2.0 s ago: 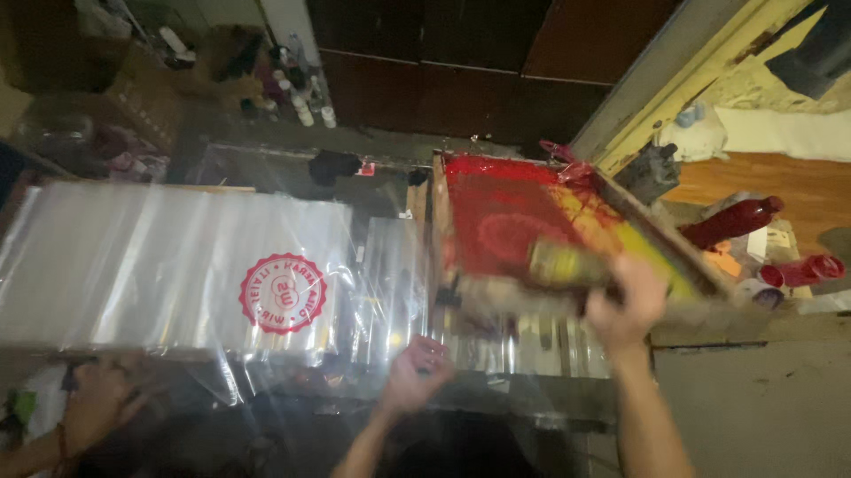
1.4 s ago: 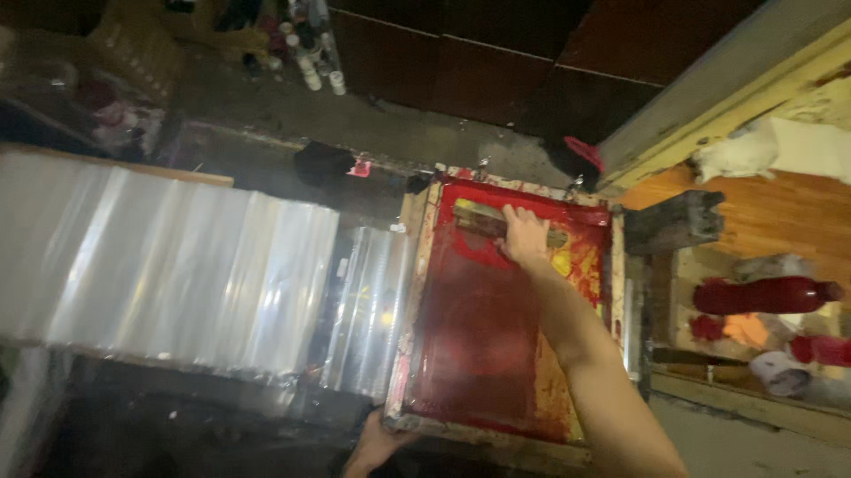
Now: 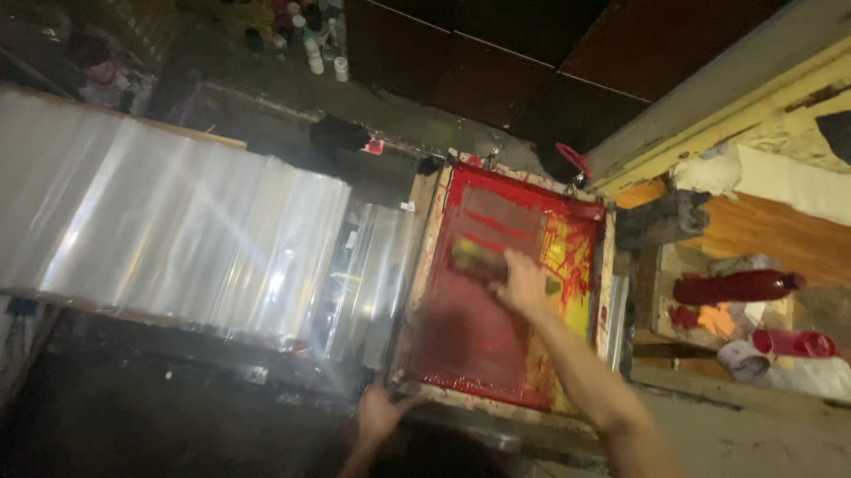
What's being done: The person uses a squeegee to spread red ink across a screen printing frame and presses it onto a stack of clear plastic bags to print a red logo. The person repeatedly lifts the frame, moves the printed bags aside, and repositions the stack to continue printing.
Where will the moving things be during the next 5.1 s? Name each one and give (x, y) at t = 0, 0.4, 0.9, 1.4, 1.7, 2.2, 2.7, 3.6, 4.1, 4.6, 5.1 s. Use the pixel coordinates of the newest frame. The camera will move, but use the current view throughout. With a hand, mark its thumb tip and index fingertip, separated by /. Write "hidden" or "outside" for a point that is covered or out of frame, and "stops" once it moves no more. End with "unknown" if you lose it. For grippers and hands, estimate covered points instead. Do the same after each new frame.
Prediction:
wooden squeegee: (503, 270) (549, 381) (745, 164) (767, 88) (764, 83) (736, 96) (742, 85) (757, 86) (750, 87) (743, 89) (735, 90)
screen printing frame with red ink: (508, 292) (544, 294) (687, 219) (700, 165) (704, 181) (706, 205) (702, 200) (669, 161) (676, 168) (685, 176) (694, 185)
clear plastic bag with red logo: (375, 285) (375, 285) (375, 285) (375, 285) (501, 322) (305, 267) (246, 270) (284, 347) (295, 375) (295, 375) hidden
left hand: (423, 398)/(395, 387) (420, 359)/(417, 351) (386, 232)/(376, 206) (379, 248)/(394, 220) (525, 332)/(537, 333) (145, 289)/(107, 263) (111, 308)/(44, 298) (347, 273)/(315, 249) (266, 246)/(227, 242) (152, 191)/(119, 184) (474, 430)/(480, 416)
right hand: (491, 291)/(506, 261) (550, 409)/(568, 376) (749, 200)/(783, 164) (750, 128)/(808, 87) (733, 138)/(807, 88) (717, 146)/(771, 110) (717, 125)/(781, 90) (730, 103)/(814, 60) unknown

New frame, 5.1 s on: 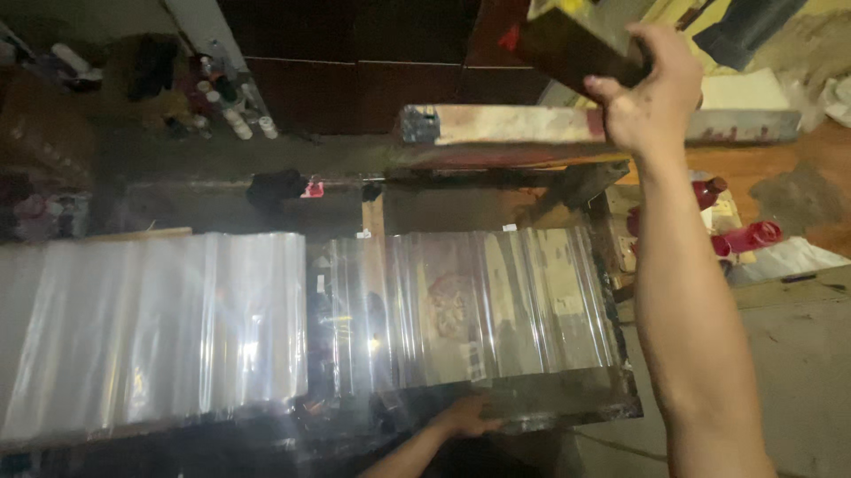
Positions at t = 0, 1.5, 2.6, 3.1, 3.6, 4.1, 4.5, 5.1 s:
wooden squeegee: (592, 50) (486, 333) (531, 351) (593, 88) (586, 32) (596, 62) (591, 87) (497, 271)
screen printing frame with red ink: (592, 137) (489, 287) (504, 273) (572, 170) (565, 137) (592, 141) (592, 157) (488, 278)
clear plastic bag with red logo: (465, 308) (465, 308) (465, 308) (465, 308) (463, 310) (349, 300) (222, 318) hidden
left hand: (498, 417)/(500, 402) (405, 384)/(403, 393) (402, 370)/(406, 390) (351, 277)/(340, 254) (427, 306)/(435, 299) (169, 322)/(164, 297) (291, 358)/(265, 324) (437, 398)/(419, 371)
right hand: (589, 86)/(627, 41) (483, 354)/(479, 324) (540, 370)/(541, 334) (608, 121)/(625, 81) (604, 70)/(628, 23) (608, 97)/(637, 45) (603, 131)/(627, 80) (496, 277)/(489, 259)

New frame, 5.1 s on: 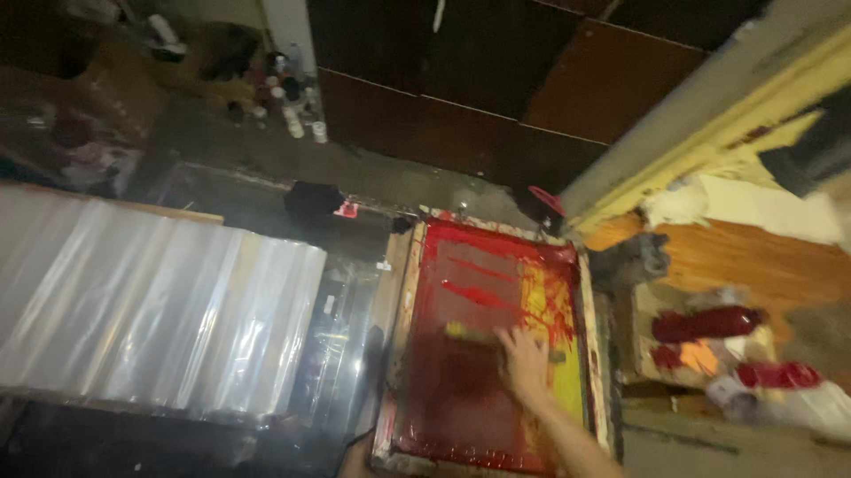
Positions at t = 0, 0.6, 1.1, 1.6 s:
wooden squeegee: (503, 344) (476, 360) (465, 430) (481, 285)
left hand: (408, 466)/(397, 429) (406, 464)/(388, 448) (395, 458)/(389, 461) (397, 457)/(374, 433)
right hand: (499, 350)/(497, 329) (471, 375)/(473, 340) (464, 454)/(462, 413) (471, 304)/(482, 277)

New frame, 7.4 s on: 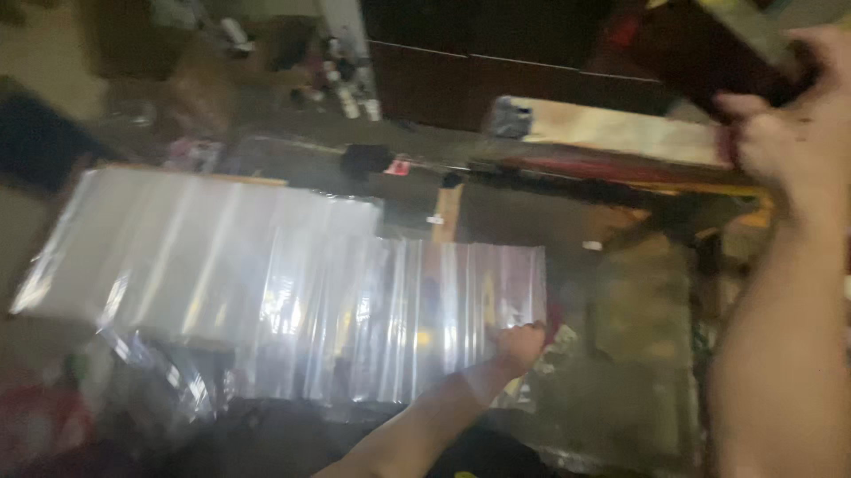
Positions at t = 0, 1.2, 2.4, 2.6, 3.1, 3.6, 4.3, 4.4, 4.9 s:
wooden squeegee: (711, 60) (751, 44) (742, 13) (731, 18) (724, 35) (728, 34) (726, 65) (718, 67) (580, 385)
screen printing frame with red ink: (658, 153) (672, 150) (675, 128) (666, 127) (717, 138) (733, 137) (728, 174) (724, 184) (579, 296)
thin stack of clear plastic bags: (392, 319) (513, 330) (531, 323) (527, 326) (520, 318) (523, 312) (526, 313) (515, 307) (415, 290)
left hand: (532, 344)/(536, 332) (561, 257)/(545, 261) (509, 315)/(527, 304) (491, 317)/(501, 296) (491, 312)/(498, 291) (558, 455)/(549, 438) (533, 425)/(539, 417) (515, 402)/(515, 398) (480, 395)/(457, 360)
right hand: (729, 104)/(792, 46) (754, 86)/(775, 79) (754, 70)/(821, 10) (744, 65)/(813, 7) (729, 89)/(782, 36) (721, 86)/(772, 37) (723, 118)/(769, 66) (719, 134)/(762, 78) (593, 405)/(593, 376)

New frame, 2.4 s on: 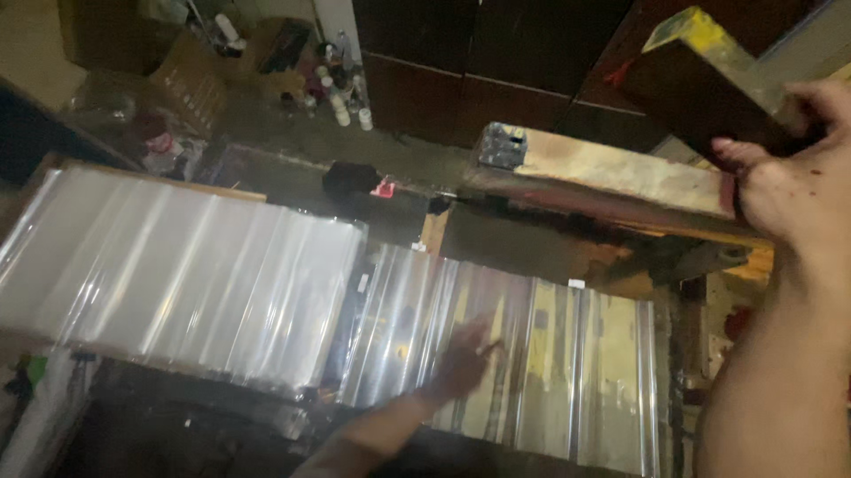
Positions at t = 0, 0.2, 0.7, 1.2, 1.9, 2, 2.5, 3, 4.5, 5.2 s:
wooden squeegee: (711, 90) (702, 94) (693, 113) (696, 116) (693, 147) (685, 150) (544, 439) (546, 241) (522, 267) (512, 386)
screen printing frame with red ink: (645, 193) (637, 190) (684, 211) (698, 215) (692, 250) (688, 262) (547, 345) (531, 334) (535, 337) (530, 323)
thin stack of clear plastic bags: (503, 358) (499, 360) (493, 351) (496, 346) (499, 347) (488, 341) (387, 321) stops
left hand: (479, 353)/(498, 344) (462, 354)/(474, 332) (462, 348)/(470, 327) outside (498, 467)/(506, 457) (481, 444)/(482, 439) (444, 442)/(424, 400) (417, 402)/(416, 403) (407, 407)/(411, 418) (415, 404)/(406, 415)
right hand: (721, 146)/(785, 98) (712, 139)/(778, 95) (697, 165)/(748, 122) (688, 164)/(737, 124) (689, 196)/(733, 153) (685, 213)/(726, 165) (556, 460)/(557, 431) (545, 255)/(539, 231) (523, 285)/(518, 257) (505, 412)/(511, 369)

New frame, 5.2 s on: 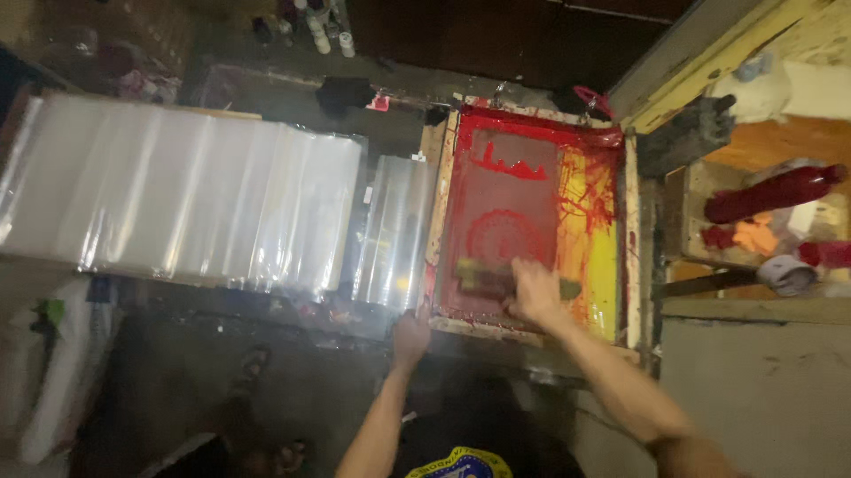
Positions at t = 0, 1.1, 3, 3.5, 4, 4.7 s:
wooden squeegee: (516, 281) (536, 298) (678, 19) (650, 74) (660, 34) (537, 286)
screen printing frame with red ink: (529, 226) (548, 226) (663, 128) (637, 147) (650, 119) (539, 218)
clear plastic bag with red logo: hidden hidden (246, 240) (259, 301) hidden hidden
left hand: (429, 306)/(420, 319) (424, 292)/(415, 318) (115, 213)/(90, 217) (527, 375)/(518, 350) (524, 363)/(527, 336) (449, 319)/(435, 302)
right hand: (511, 304)/(514, 267) (531, 311)/(535, 281) (672, 72)/(717, 14) (665, 114)/(694, 65) (665, 80)/(704, 31) (542, 284)/(540, 266)

